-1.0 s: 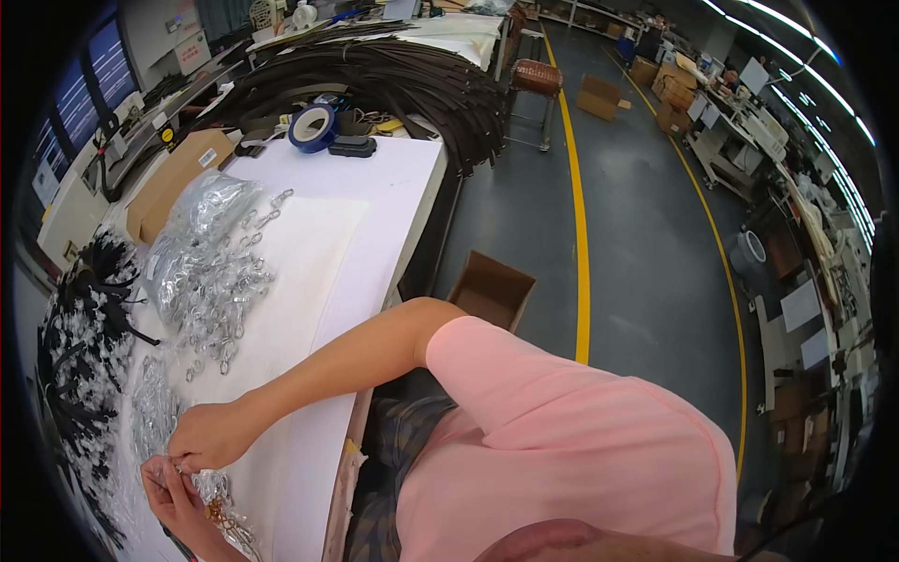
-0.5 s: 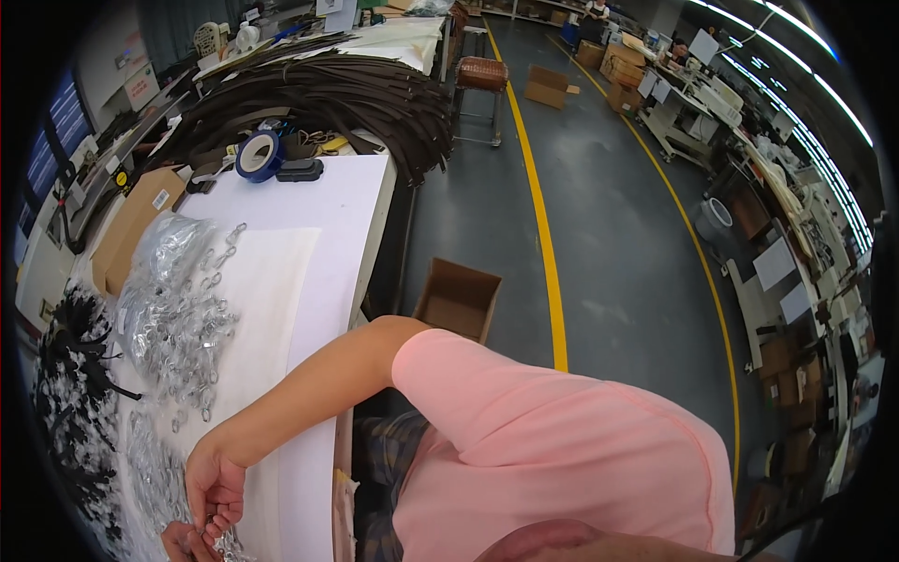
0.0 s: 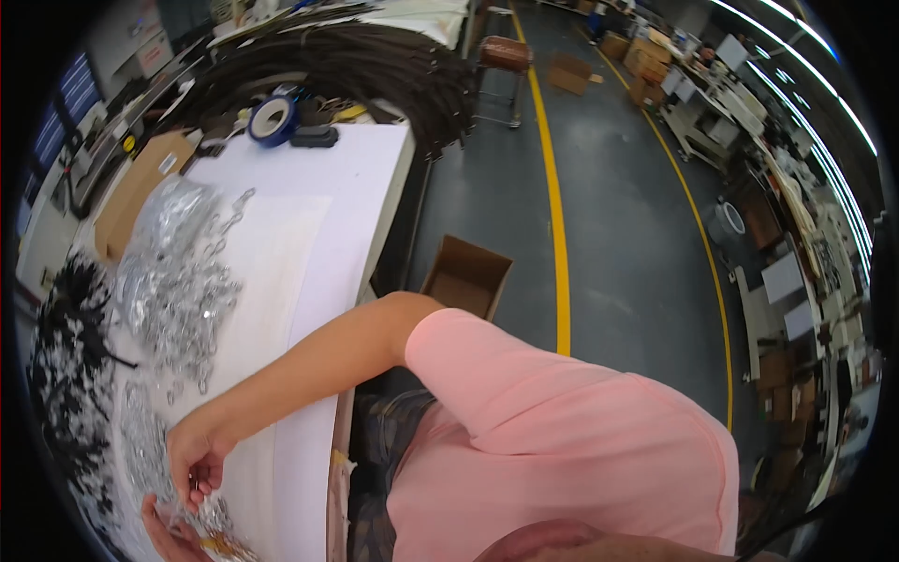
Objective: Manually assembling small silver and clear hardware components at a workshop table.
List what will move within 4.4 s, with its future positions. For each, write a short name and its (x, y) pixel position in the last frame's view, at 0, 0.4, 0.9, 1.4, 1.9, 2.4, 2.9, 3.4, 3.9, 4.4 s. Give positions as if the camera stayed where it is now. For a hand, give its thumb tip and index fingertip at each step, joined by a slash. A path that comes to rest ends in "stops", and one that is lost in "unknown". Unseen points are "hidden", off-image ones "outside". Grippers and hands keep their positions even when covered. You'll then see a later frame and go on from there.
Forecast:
silver snap hook with clear wrap: (190, 476) (198, 476) (187, 474) (160, 420) hidden hidden hidden hidden hidden hidden
silver snap hook with clear wrap: hidden hidden hidden hidden hidden hidden hidden (198, 455) (211, 468) (204, 463)
thin metal pick tool: hidden (204, 485) hidden hidden hidden hidden hidden hidden (189, 478) (172, 470)
left hand: (160, 504)/(150, 489) (201, 497)/(187, 457) (190, 486)/(178, 450) (171, 472)/(163, 451) (163, 472)/(173, 468) (178, 476)/(175, 475) (180, 478)/(185, 485) (181, 467)/(193, 470) (194, 466)/(207, 479) (184, 464)/(191, 468)
right hand: (185, 494)/(194, 501) (197, 462)/(211, 475) (184, 457)/(198, 474) (160, 405)/(164, 431) (234, 479)/(233, 473) (193, 476)/(201, 466) (204, 484)/(209, 480) (209, 463)/(219, 460) (213, 474)/(219, 471) (217, 472)/(220, 468)

